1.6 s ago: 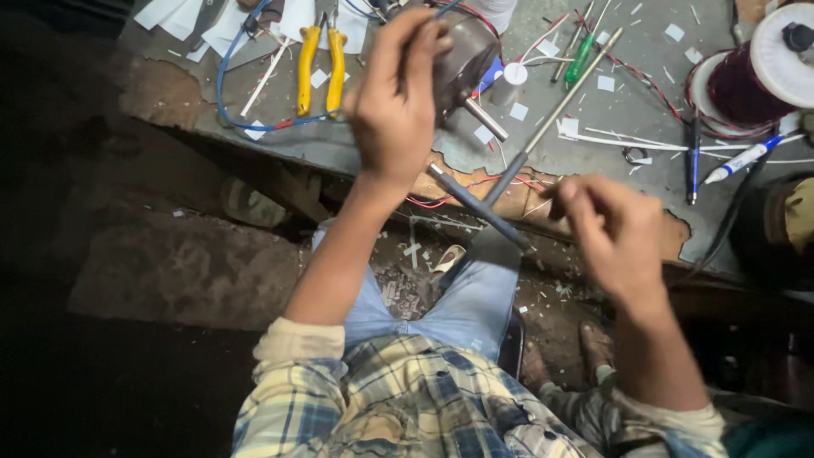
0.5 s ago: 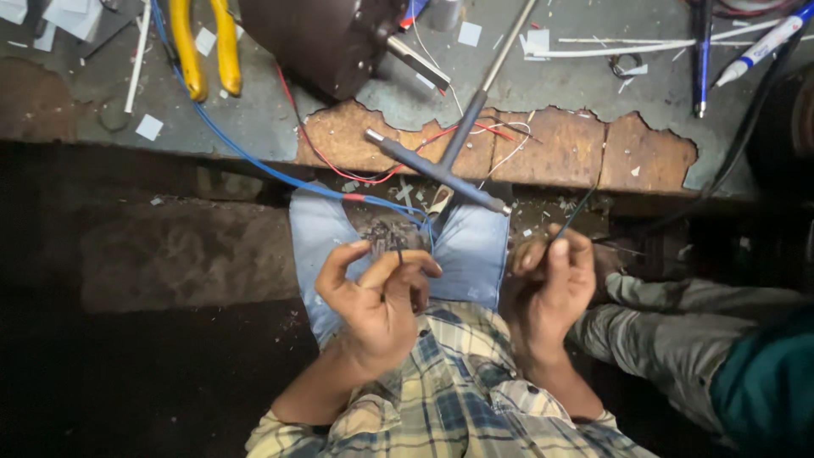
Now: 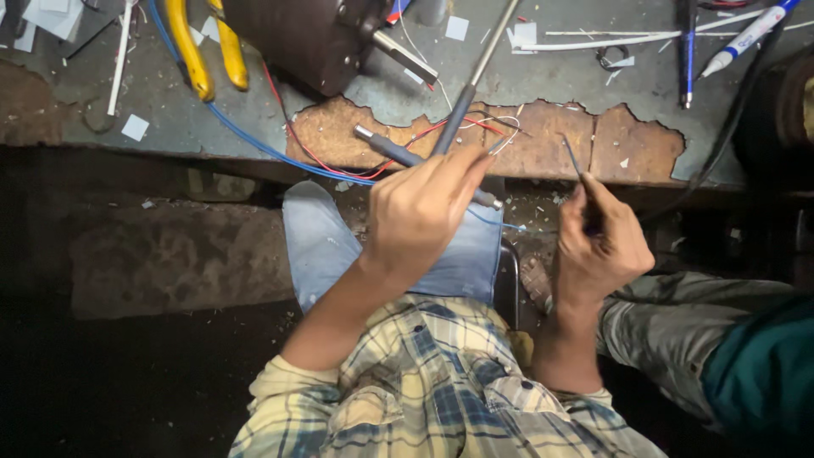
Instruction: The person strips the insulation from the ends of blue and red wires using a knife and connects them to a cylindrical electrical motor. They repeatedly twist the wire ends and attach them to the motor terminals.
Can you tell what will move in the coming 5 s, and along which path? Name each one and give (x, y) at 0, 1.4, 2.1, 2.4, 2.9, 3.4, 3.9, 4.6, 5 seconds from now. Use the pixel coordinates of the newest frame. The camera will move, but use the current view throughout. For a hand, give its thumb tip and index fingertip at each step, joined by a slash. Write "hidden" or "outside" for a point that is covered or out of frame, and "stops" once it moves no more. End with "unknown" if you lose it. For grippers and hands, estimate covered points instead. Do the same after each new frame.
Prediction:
blue test wire with black sleeve: (584, 184) (569, 171) (587, 178) (549, 153) (499, 111) (562, 183) (577, 187) (562, 177) (565, 172)
blue test wire with black sleeve: (488, 155) (499, 152) (493, 167) (397, 168) (396, 122) (399, 127) (414, 151) (501, 151) (501, 147)
left hand: (483, 165)/(476, 147) (502, 161)/(494, 144) (494, 183)/(487, 165) (423, 146)/(409, 133) (411, 110)/(399, 96) (415, 114)/(400, 102) (437, 132)/(422, 118) (498, 161)/(496, 141) (498, 158)/(495, 136)
right hand: (584, 184)/(595, 174) (569, 178)/(577, 172) (582, 181)/(591, 173) (548, 159)/(558, 145) (501, 127)/(508, 109) (561, 188)/(573, 175) (574, 190)/(588, 178) (561, 184)/(571, 173) (564, 178)/(574, 170)

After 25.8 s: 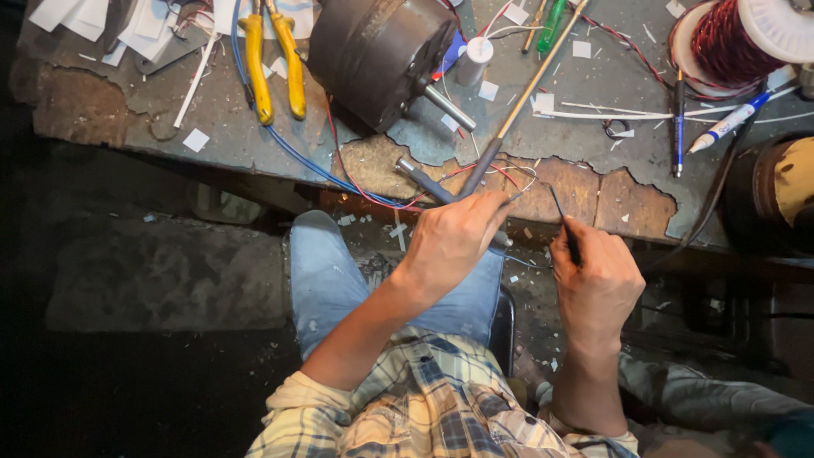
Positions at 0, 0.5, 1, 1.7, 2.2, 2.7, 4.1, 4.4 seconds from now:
blue test wire with black sleeve: (566, 224) (563, 225) (539, 234) (535, 222) (536, 223) (556, 230) (543, 221) (545, 221)
blue test wire with black sleeve: (510, 198) (506, 202) (453, 223) (428, 214) (436, 217) (495, 212) (429, 209) (432, 210)
left hand: (507, 213)/(499, 205) (501, 216)/(498, 201) (470, 222)/(464, 208) (449, 211)/(447, 200) (457, 213)/(455, 204) (493, 223)/(490, 209) (450, 205)/(448, 194) (452, 207)/(450, 196)
right hand: (560, 232)/(569, 221) (557, 235)/(566, 223) (531, 260)/(540, 241) (526, 248)/(537, 231) (526, 250)/(539, 231) (552, 245)/(561, 233) (535, 247)/(546, 230) (535, 246)/(547, 230)

